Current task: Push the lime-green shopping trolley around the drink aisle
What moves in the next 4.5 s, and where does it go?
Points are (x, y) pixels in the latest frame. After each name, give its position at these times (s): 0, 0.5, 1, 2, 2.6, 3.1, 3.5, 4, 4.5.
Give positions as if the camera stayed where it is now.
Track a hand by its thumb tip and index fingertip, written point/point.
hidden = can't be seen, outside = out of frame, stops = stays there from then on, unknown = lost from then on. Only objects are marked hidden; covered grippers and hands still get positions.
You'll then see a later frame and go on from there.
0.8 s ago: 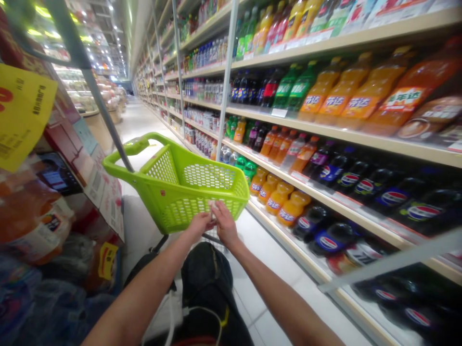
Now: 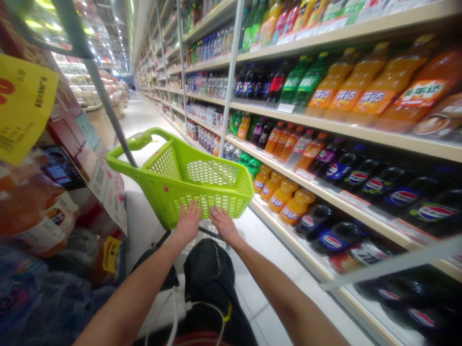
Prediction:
lime-green shopping trolley: (193, 183) (193, 181) (193, 183) (188, 185) (185, 184) (185, 183) (185, 184) (188, 185) (187, 191)
crumpled white wipe: (212, 210) (202, 201) (191, 193) (158, 179) (137, 175) (125, 173) (135, 168) (177, 173) (179, 177)
left hand: (194, 221)/(201, 208) (184, 221)/(192, 205) (175, 216)/(180, 199) unknown
right hand: (213, 219)/(208, 217) (204, 215)/(196, 212) (192, 205)/(184, 201) (161, 195)/(152, 188) (141, 192)/(132, 187) (129, 191)/(120, 186) (141, 186)/(131, 180) (178, 185)/(171, 179) (180, 190)/(173, 183)

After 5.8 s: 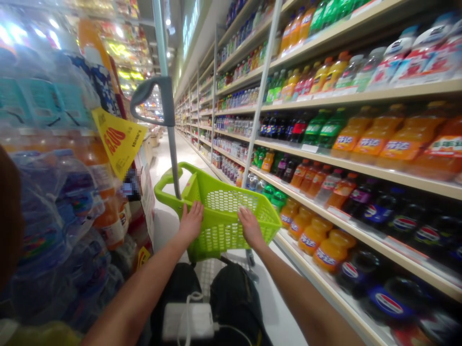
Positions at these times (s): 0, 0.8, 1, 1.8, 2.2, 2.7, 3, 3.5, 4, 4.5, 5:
lime-green shopping trolley: (217, 214) (217, 216) (216, 213) (218, 216) (220, 218) (226, 220) (231, 221) (226, 229) (231, 221) (224, 212) (221, 207)
crumpled white wipe: (242, 209) (260, 213) (239, 211) (238, 215) (243, 213) (224, 192) (209, 175) (173, 135) (184, 181) (196, 169) (202, 183)
left hand: (197, 220)/(203, 206) (204, 224)/(209, 210) (213, 226)/(218, 211) (211, 229)/(215, 212) (175, 213)/(175, 197) (185, 215)/(186, 196) (187, 214)/(189, 198) (188, 207)/(183, 194) (190, 205)/(185, 196) (189, 205)/(186, 192) (193, 204)/(195, 195)
right hand: (247, 221)/(238, 213) (263, 226)/(254, 217) (244, 223)/(235, 214) (241, 226)/(232, 215) (248, 222)/(239, 212) (209, 210)/(202, 196) (201, 210)/(191, 200) (177, 154)/(169, 151) (187, 196)/(179, 194) (198, 186)/(189, 180) (205, 204)/(196, 192)

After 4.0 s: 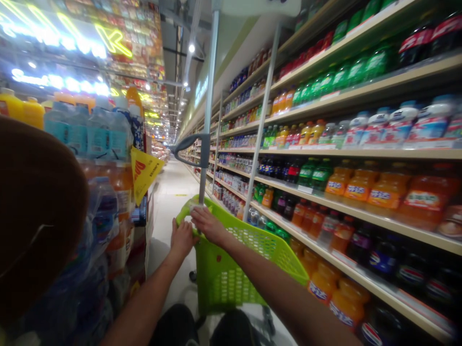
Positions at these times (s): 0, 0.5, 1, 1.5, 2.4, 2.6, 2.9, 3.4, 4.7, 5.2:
lime-green shopping trolley: (237, 256) (230, 245) (227, 240) (229, 240) (218, 238) (215, 239) (210, 242) stops
crumpled white wipe: (195, 210) (206, 201) (211, 214) (216, 227) (237, 231) (236, 229) (227, 227) (228, 223) (216, 218) (227, 233)
left hand: (198, 234)/(193, 225) (196, 235)/(195, 221) (200, 234)/(202, 225) (206, 238)/(205, 227) (227, 240)/(226, 229) (217, 234)/(211, 218) (221, 236)/(214, 222) (218, 242)/(214, 225) (214, 225)/(215, 214) (225, 238)/(226, 227)
right hand: (197, 226)/(190, 223) (207, 216)/(200, 210) (212, 235)/(205, 222) (222, 240)/(214, 227) (244, 239)/(235, 228) (243, 234)/(236, 226) (231, 241)/(221, 229) (232, 238)/(224, 225) (209, 239)/(209, 219) (233, 238)/(229, 229)

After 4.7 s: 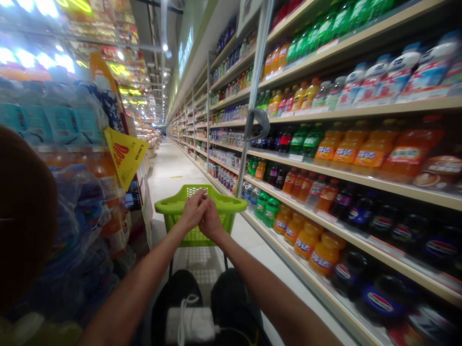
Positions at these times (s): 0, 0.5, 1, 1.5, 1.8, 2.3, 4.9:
crumpled white wipe: (205, 194) (218, 207) (190, 205) (163, 199) (194, 208) stops
left hand: (204, 201)/(205, 191) (216, 212)/(216, 201) (185, 209)/(188, 199) (160, 205)/(161, 198) (187, 213)/(191, 203) stops
right hand: (200, 215)/(199, 196) (224, 210)/(219, 203) (224, 215)/(219, 204) stops

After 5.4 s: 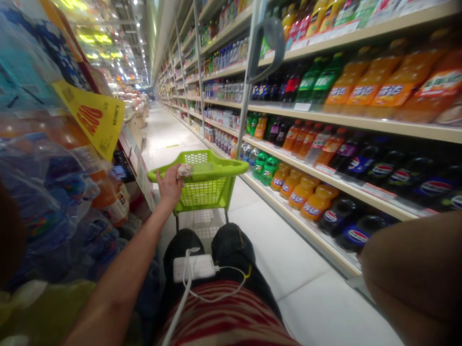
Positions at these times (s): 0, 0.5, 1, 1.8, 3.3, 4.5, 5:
lime-green shopping trolley: (201, 181) (203, 177) (203, 177) (199, 176) (200, 175) (202, 176) (210, 175)
crumpled white wipe: (184, 172) (195, 160) (206, 167) (181, 167) (175, 170) (184, 167) (205, 168)
left hand: (181, 175)/(182, 165) (193, 165)/(194, 155) (201, 170)/(207, 160) (177, 173)/(179, 162) (171, 174)/(175, 165) (180, 171)/(182, 164) (200, 170)/(203, 165)

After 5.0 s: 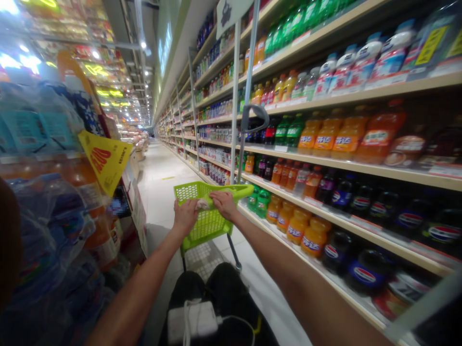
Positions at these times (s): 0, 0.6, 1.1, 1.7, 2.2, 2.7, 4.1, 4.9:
lime-green shopping trolley: (207, 210) (201, 207) (195, 209) (196, 211) (198, 213) (201, 211) stops
crumpled white wipe: (202, 204) (193, 201) (217, 204) (213, 206) (213, 208) (201, 210) (175, 219) (179, 218)
left hand: (197, 206)/(200, 201) (192, 203)/(193, 197) (209, 207)/(214, 200) (206, 210)/(210, 202) (206, 213)/(209, 204) (195, 216)/(198, 207) (177, 222)/(173, 214) (175, 220)/(179, 214)
right hand: (214, 198)/(208, 196) (209, 203)/(204, 199) (224, 197)/(219, 198) (228, 206)/(223, 204) (236, 203)/(232, 199) (220, 212)/(215, 204) (220, 216)/(218, 210) (220, 218)/(218, 213)

